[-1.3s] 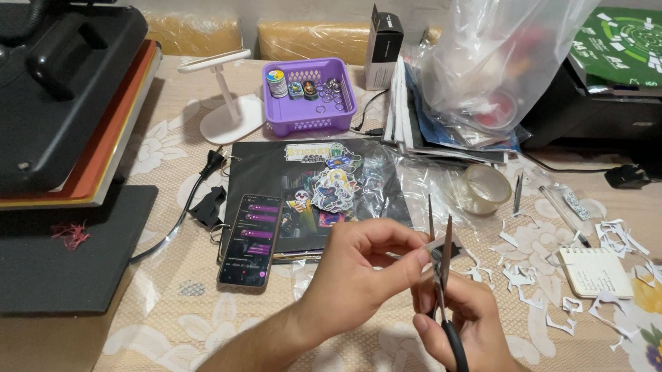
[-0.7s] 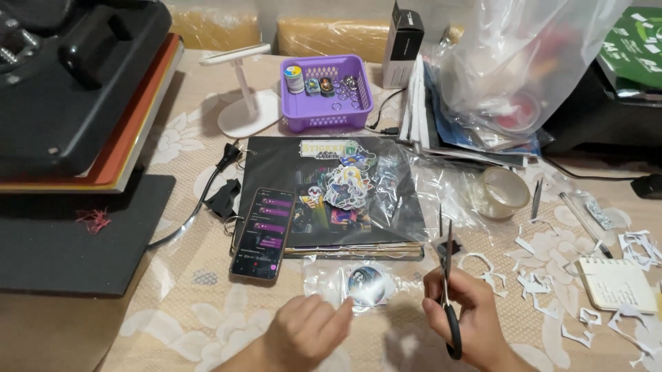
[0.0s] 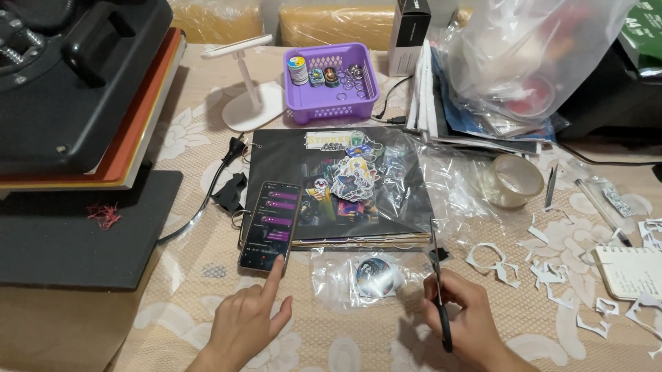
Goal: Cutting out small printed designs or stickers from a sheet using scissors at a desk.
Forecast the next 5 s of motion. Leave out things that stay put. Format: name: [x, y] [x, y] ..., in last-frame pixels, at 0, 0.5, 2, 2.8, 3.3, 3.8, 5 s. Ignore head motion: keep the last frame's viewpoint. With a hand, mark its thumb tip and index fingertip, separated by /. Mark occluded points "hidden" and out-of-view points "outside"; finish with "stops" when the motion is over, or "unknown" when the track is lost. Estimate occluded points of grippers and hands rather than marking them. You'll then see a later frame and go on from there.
black-handled scissors: [439, 282] [433, 283] [480, 244] [479, 243] [476, 243] [471, 246] [484, 247]
small black sticker with white paper border: [439, 254] [432, 256] [484, 197] [483, 198] [480, 198] [472, 200] [483, 208]
left hand: [287, 299]/[279, 258] [260, 287]/[254, 285] [484, 199]/[484, 185] [467, 203]/[465, 201] [467, 204]/[467, 202] [467, 207]/[464, 210] [477, 218]/[474, 222]
right hand: [423, 303]/[430, 305] [421, 305]/[426, 307] [451, 273]/[464, 273] [447, 270]/[464, 273] [446, 271]/[464, 274] [441, 275]/[457, 276] [451, 275]/[468, 279]

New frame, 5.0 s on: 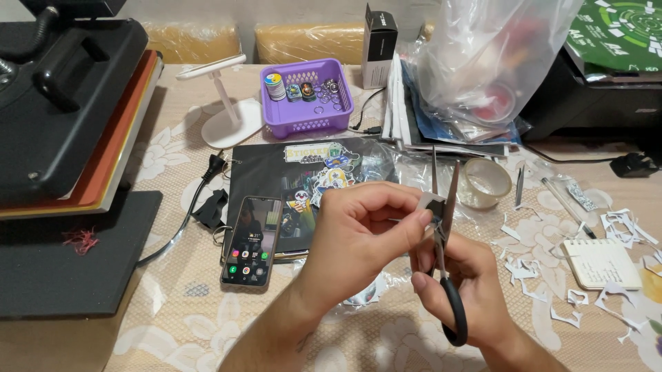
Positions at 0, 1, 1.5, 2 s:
left hand: [428, 217]/[428, 221] [436, 217]/[431, 232] [439, 204]/[445, 212] [439, 211]/[445, 210]
right hand: [412, 273]/[430, 276] [417, 267]/[438, 275] stops

